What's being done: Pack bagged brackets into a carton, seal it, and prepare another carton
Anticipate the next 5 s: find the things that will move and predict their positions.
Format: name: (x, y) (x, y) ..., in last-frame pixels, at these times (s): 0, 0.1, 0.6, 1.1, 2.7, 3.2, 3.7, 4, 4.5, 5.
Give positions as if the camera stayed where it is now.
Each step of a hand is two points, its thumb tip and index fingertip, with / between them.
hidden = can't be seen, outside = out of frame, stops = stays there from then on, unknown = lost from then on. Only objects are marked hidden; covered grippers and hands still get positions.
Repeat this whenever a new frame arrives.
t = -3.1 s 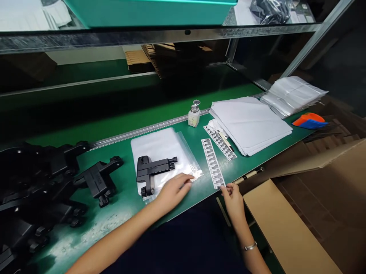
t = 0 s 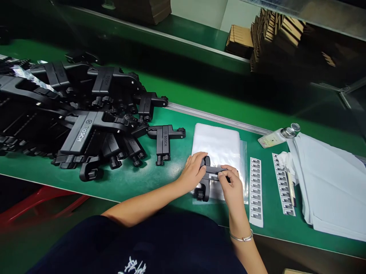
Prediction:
left hand: (203, 166)/(208, 155) (203, 167)/(208, 155) (206, 170)/(208, 156) (213, 178)/(209, 154) unknown
right hand: (220, 173)/(218, 178) (220, 173)/(218, 179) (198, 170)/(197, 165) unknown

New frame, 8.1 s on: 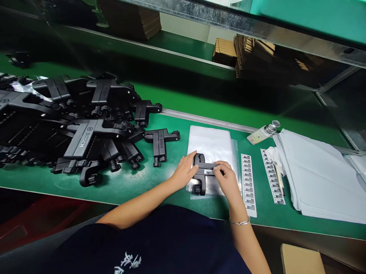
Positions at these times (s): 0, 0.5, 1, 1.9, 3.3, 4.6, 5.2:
left hand: (197, 165)/(197, 152) (196, 165)/(197, 152) (196, 165)/(197, 152) (196, 165)/(198, 152) (197, 166)/(198, 152) (201, 178)/(207, 172) (200, 185)/(207, 174)

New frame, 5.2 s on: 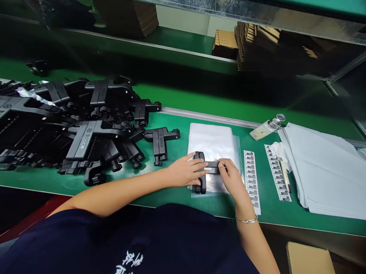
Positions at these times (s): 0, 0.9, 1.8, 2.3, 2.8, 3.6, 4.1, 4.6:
black plastic bracket: (209, 168) (206, 171) (241, 193) (253, 192) (248, 194) (212, 186) (226, 191) (205, 198)
small barcode sticker: (212, 170) (209, 173) hidden hidden hidden (214, 190) (231, 196) (210, 202)
left hand: (201, 183)/(207, 172) (182, 171)/(189, 164) (212, 175)/(212, 170) (206, 172)/(210, 166) (204, 170)/(205, 171) (203, 165)/(204, 166) (193, 171)/(196, 171) (200, 167)/(200, 170)
right hand: (220, 164)/(218, 167) (216, 172)/(216, 164) (240, 198)/(253, 191) (265, 196)/(249, 189) (259, 202)/(245, 191) (218, 199)/(221, 184) (233, 203)/(235, 191) (215, 210)/(214, 195)

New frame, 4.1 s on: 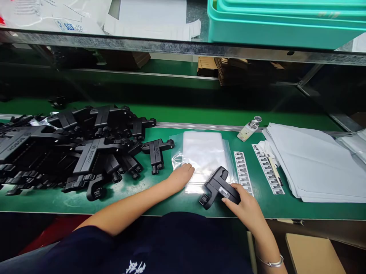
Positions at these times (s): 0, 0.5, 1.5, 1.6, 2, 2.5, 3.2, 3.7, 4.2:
black plastic bracket: (219, 188) (199, 196) (206, 194) (202, 197) (208, 175) (190, 173) (193, 196) (222, 205) outside
small barcode sticker: (224, 193) (204, 199) (212, 197) (209, 198) (207, 182) (200, 188) (186, 201) hidden hidden
clear plastic bag: (201, 161) (201, 160) (201, 162) (201, 161) (203, 161) (205, 178) (207, 194) (223, 199) outside
left hand: (188, 174)/(191, 175) (193, 169)/(193, 173) (194, 170)/(195, 174) (194, 171)/(195, 175) (197, 182)/(197, 185) (245, 230)/(253, 232) (190, 196)/(196, 168) (210, 209)/(223, 192) unknown
right hand: (225, 198)/(228, 187) (208, 205)/(207, 193) (213, 202)/(212, 191) (212, 203)/(210, 194) (210, 185)/(214, 179) (199, 180)/(197, 170) (240, 178)/(245, 162) unknown

